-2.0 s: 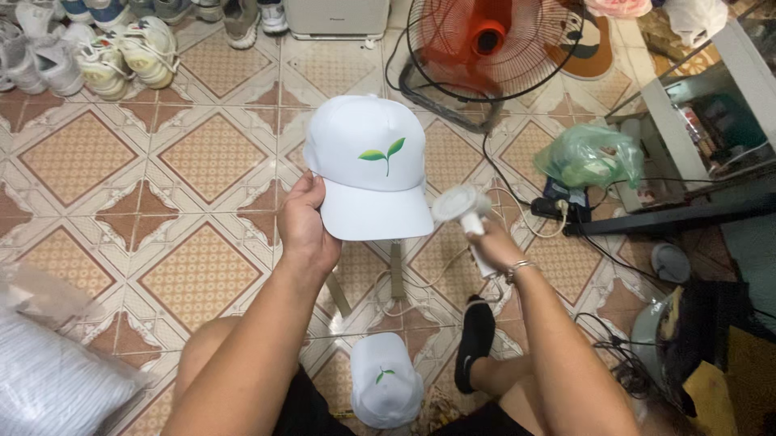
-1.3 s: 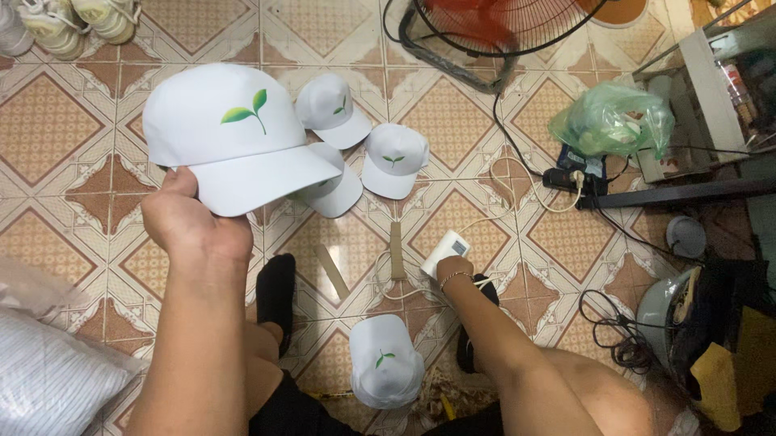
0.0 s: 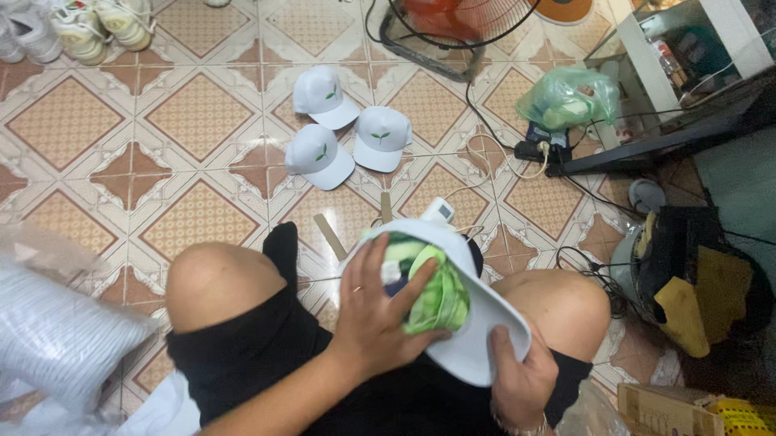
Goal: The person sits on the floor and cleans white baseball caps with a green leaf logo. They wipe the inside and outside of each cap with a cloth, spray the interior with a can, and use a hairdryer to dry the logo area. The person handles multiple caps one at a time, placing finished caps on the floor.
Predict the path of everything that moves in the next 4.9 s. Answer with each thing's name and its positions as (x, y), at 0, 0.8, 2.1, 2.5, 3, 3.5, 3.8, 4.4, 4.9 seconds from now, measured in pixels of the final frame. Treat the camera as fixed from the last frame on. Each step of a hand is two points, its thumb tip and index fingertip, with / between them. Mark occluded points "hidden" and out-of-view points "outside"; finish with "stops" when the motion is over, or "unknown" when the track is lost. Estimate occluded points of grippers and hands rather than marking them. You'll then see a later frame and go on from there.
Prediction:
white cap with green leaf logo: (443, 297) (497, 310) (309, 215) (227, 219) (89, 226) (29, 285) outside outside outside
silver spray can: hidden hidden (557, 308) (587, 321) (593, 295) (187, 277) (178, 274) (177, 291) (186, 271)
watermelon plush toy: (400, 257) hidden (357, 224) (357, 224) (357, 224) hidden hidden hidden hidden
green cloth: (434, 294) (211, 346) (401, 232) stops
yellow and dark grey cloth: hidden (383, 376) (390, 239) stops
left hand: (448, 334)/(432, 263) (321, 407)/(295, 385) (328, 180)/(314, 173) (304, 221)/(294, 222) (194, 309)/(214, 311) (104, 350)/(121, 325) (73, 356)/(88, 332) (72, 355)/(90, 332) (75, 348)/(95, 327)
right hand: (499, 331)/(500, 317) (581, 336)/(568, 317) (542, 293)/(580, 299) (655, 318)/(628, 267) (681, 266)/(618, 221) (204, 295)/(116, 247) (113, 288)/outside (103, 309)/outside (117, 284)/outside

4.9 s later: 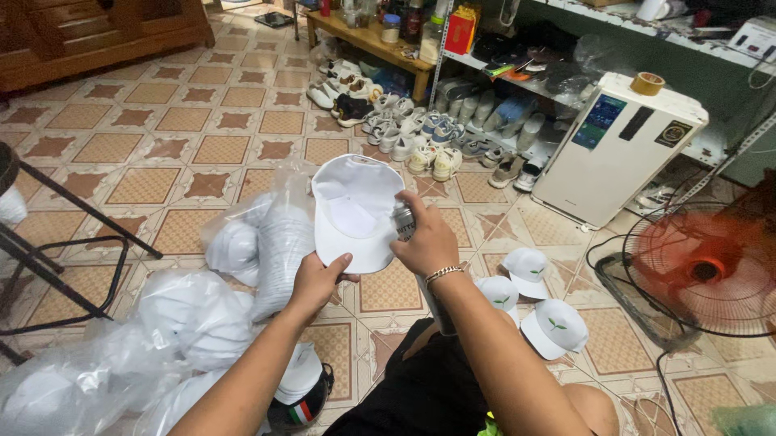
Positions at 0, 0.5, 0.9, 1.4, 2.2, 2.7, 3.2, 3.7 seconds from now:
white cap with green leaf logo: (356, 213) (365, 214) (369, 214) (391, 215) (390, 232) (391, 232) (397, 242) (400, 199)
silver spray can: (421, 260) (426, 264) (425, 269) (509, 333) (482, 338) (454, 321) (467, 292) outside
left hand: (349, 257)/(354, 258) (354, 259)/(358, 262) (357, 260)/(357, 262) (337, 264)/(348, 239) (393, 290)/(402, 281) (393, 295)/(403, 283) (394, 310)/(402, 296) (358, 227)/(376, 220)
right hand: (396, 244)/(398, 198) (403, 244)/(406, 200) (405, 249)/(410, 203) (491, 294)/(545, 261) (459, 312)/(498, 280) (443, 309)/(466, 271) (458, 265)/(481, 224) outside

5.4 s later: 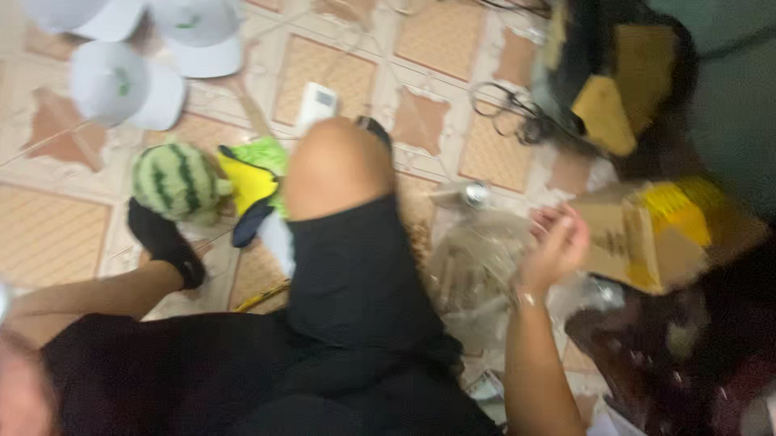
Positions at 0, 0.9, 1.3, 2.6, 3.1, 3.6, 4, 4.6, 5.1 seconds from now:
white cap with green leaf logo: hidden outside outside hidden hidden hidden (273, 283) (271, 284) (267, 290)
brown cardboard strip: (256, 117) (264, 128) (250, 114) hidden hidden hidden (258, 314) (261, 314) (255, 325)
left hand: (13, 281)/outside outside outside (322, 153)/(315, 116) unknown
right hand: (566, 214)/(565, 203) (266, 133)/(272, 129) (260, 110)/(258, 105) (257, 239)/(246, 210) unknown

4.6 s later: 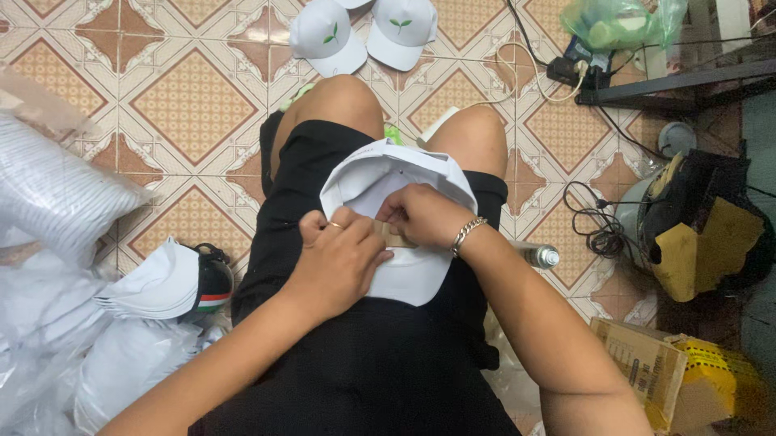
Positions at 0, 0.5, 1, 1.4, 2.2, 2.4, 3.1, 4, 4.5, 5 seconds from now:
brown cardboard strip: (388, 234) (380, 239) (370, 233) (377, 245) (418, 217) (426, 218) (398, 229) hidden hidden hidden
left hand: (388, 254)/(378, 243) (378, 262)/(368, 257) (365, 251)/(323, 194) (362, 239)/(316, 182) (384, 241)/(398, 219) (425, 237)/(425, 212) (351, 189)/(347, 140) (392, 248)/(422, 202) (393, 254)/(416, 208) (373, 243)/(403, 209)
right hand: (391, 224)/(381, 221) (394, 236)/(382, 229) (385, 239)/(390, 236) (383, 249)/(389, 247) (436, 245)/(465, 231) (439, 247)/(464, 231) (458, 207)/(464, 179) (427, 251)/(435, 236) (441, 237)/(470, 204) (438, 238)/(455, 198)

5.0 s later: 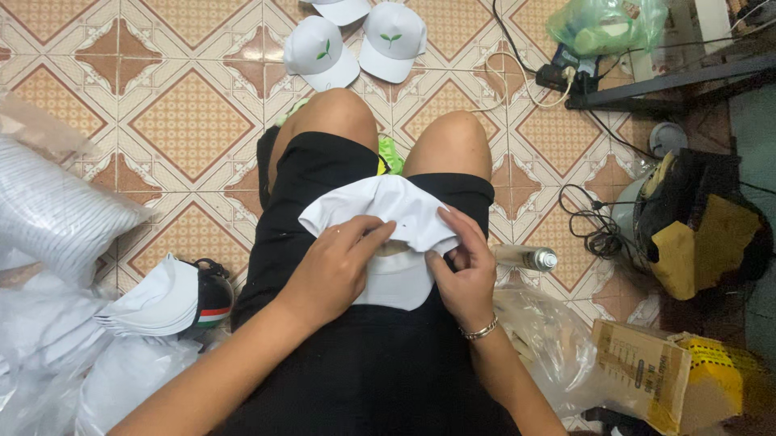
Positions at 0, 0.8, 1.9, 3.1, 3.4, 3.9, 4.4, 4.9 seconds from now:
white cap with green leaf logo: (383, 237) (380, 243) (370, 271) (376, 307) (379, 294) (381, 186) (383, 162) (224, 51)
left hand: (362, 258)/(390, 223) (332, 211)/(328, 175) (386, 268)/(402, 272) (277, 246)/(315, 242) (306, 229)/(351, 225) (310, 181)/(354, 170) (309, 136)/(351, 130) (171, 53)/(196, 38)
right hand: (428, 249)/(442, 209) (434, 235)/(456, 205) (424, 404)/(466, 368) (482, 269)/(448, 246) (454, 254)/(419, 239) (470, 166)/(424, 147) (459, 138)/(422, 120) (544, 126)/(534, 119)

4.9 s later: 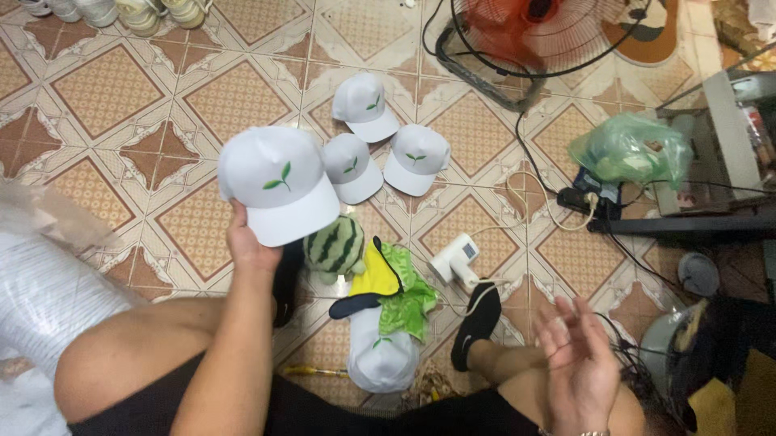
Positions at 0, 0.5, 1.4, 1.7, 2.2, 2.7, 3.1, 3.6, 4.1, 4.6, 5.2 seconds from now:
white cap with green leaf logo: (278, 183) (277, 164) (271, 182) (271, 182) (271, 182) (271, 182) (271, 182) (271, 182) (271, 182) hidden hidden
white cap with green leaf logo: (383, 351) (383, 351) (385, 334) (382, 328) (408, 320) (427, 301) (421, 350) (429, 362) (338, 235) (240, 102) (245, 117)
green cloth: (406, 294) (406, 294) (406, 294) (406, 294) (406, 294) (406, 294) (406, 294) (406, 294) (406, 294) (406, 294) (384, 269)
yellow and dark grey cloth: (371, 279) (371, 279) (371, 279) (371, 279) (371, 279) (371, 279) (371, 279) (372, 271) (372, 264) (372, 257) (350, 224)
left hand: (234, 199)/(257, 182) (245, 174)/(257, 160) (374, 305)/(363, 308) (382, 312)/(357, 318) (396, 298)/(389, 296) (415, 360)/(420, 347) (403, 388)/(409, 354) (349, 326)/(348, 329) (328, 279)/(334, 269) (246, 133)/(248, 129) (244, 140)/(253, 146)
right hand: (587, 315)/(574, 298) (531, 306)/(524, 293) (516, 282)/(512, 270) (520, 289)/(513, 277) (508, 290)/(501, 278) (453, 324)/(446, 313) (449, 398)/(435, 378) (498, 428)/(490, 401) (375, 338)/(375, 313) (382, 250)/(402, 242) (353, 207)/(348, 211)

